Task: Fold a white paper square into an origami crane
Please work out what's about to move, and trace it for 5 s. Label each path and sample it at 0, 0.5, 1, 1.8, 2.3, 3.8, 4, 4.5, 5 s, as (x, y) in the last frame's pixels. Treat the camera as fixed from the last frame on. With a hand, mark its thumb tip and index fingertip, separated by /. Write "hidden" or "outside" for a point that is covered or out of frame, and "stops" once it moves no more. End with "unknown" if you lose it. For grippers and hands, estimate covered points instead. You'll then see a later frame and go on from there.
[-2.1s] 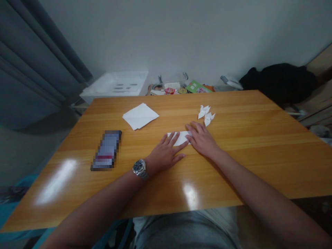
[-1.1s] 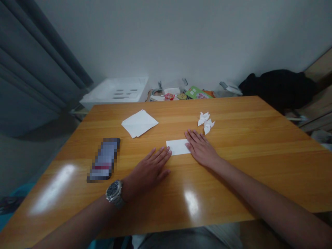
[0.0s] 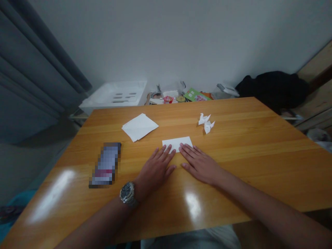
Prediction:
folded white paper sheet: (177, 145) (177, 145) (177, 146) (177, 145) (176, 143) (178, 147) (179, 147) (180, 148) (180, 151)
left hand: (175, 167)/(176, 152) (176, 167)/(177, 152) (176, 166)/(176, 152) (181, 163)/(178, 149) (178, 160)/(176, 147) (177, 158)/(176, 152) (179, 158)/(176, 155) (177, 156)/(175, 158) (179, 155)/(177, 146)
right hand: (183, 165)/(179, 149) (197, 164)/(192, 148) (191, 152)/(186, 145) (185, 154)/(181, 145) (188, 156)/(182, 147) (188, 154)/(187, 156) stops

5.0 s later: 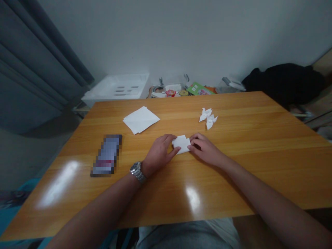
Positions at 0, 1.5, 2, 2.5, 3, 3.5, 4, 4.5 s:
folded white paper sheet: (181, 145) (183, 150) (188, 139) (187, 141) (187, 142) (184, 148) stops
left hand: (180, 148)/(178, 139) (180, 147)/(180, 141) (182, 148)/(176, 142) (181, 148)/(177, 148) (182, 147)/(178, 141) stops
right hand: (188, 146)/(190, 149) (186, 149)/(194, 150) (191, 138)/(194, 141) (191, 139)/(192, 142) (191, 140)/(192, 142) (189, 144)/(191, 148) stops

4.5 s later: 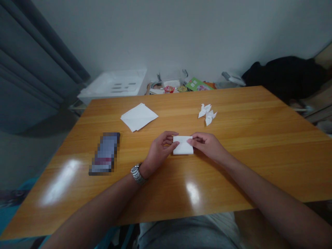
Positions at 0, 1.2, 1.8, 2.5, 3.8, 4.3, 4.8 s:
folded white paper sheet: (183, 145) (183, 145) (183, 145) (182, 148) (186, 144) (187, 143) (188, 139)
left hand: (179, 143)/(177, 135) (177, 139)/(175, 139) (177, 139)/(173, 140) (178, 141)/(174, 143) (182, 146)/(182, 146) (181, 143)/(181, 144) (177, 140)/(179, 140)
right hand: (188, 141)/(188, 144) (188, 140)/(188, 144) (188, 140)/(190, 144) (187, 144)/(187, 146) (190, 139)/(188, 143) (190, 138)/(188, 140) (193, 134)/(191, 136)

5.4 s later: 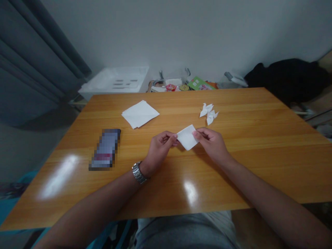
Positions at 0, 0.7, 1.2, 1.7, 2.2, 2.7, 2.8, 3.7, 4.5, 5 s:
folded white paper sheet: (187, 138) (186, 141) (182, 142) (186, 145) (180, 144) (180, 149) (180, 148) (184, 143) (187, 139) (184, 142)
left hand: (178, 136)/(178, 140) (179, 137)/(177, 139) (177, 138)/(176, 139) (181, 140)/(179, 140) (177, 135)/(176, 140) (178, 138)/(177, 142) (179, 138)/(178, 142) (180, 141)/(179, 143) (180, 139)/(178, 147) (175, 135)/(174, 142)
right hand: (193, 133)/(191, 135) (190, 137)/(188, 138) (189, 142)/(186, 135) (191, 136)/(189, 138) (188, 138)/(187, 140) (185, 143)/(186, 150) (186, 143)/(186, 149) (189, 139)/(189, 145) (193, 135)/(190, 138) (190, 137)/(189, 143)

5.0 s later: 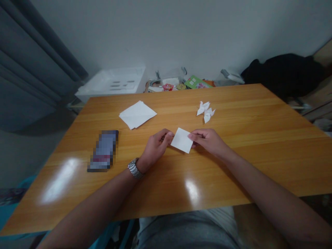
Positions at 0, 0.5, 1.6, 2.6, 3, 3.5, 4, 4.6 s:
folded white paper sheet: (182, 140) (179, 147) (189, 142) (184, 141) stops
left hand: (173, 134)/(172, 141) (175, 136)/(173, 142) (183, 154)/(184, 143) (179, 149)/(180, 140) (180, 155)/(181, 143) (178, 159)/(183, 146) (177, 159)/(183, 148) (177, 159)/(183, 149)
right hand: (188, 136)/(187, 142) (184, 141)/(184, 147) (189, 135)/(185, 136) (183, 146)/(179, 133) (182, 146)/(179, 133) (184, 145)/(182, 131) (190, 142)/(186, 129) (190, 142)/(186, 129)

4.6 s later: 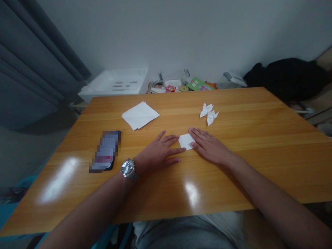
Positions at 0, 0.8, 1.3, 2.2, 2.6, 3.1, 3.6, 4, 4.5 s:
folded white paper sheet: (187, 142) (174, 141) stops
left hand: (180, 160)/(185, 151) (177, 152)/(178, 137) (175, 148)/(176, 137) (170, 145)/(179, 139) (170, 147)/(179, 139) (170, 148)/(180, 139) (170, 148)/(180, 139) (174, 150)/(178, 139) (175, 150)/(179, 138)
right hand: (192, 144)/(188, 131) (189, 151)/(182, 141) (190, 151)/(183, 141) stops

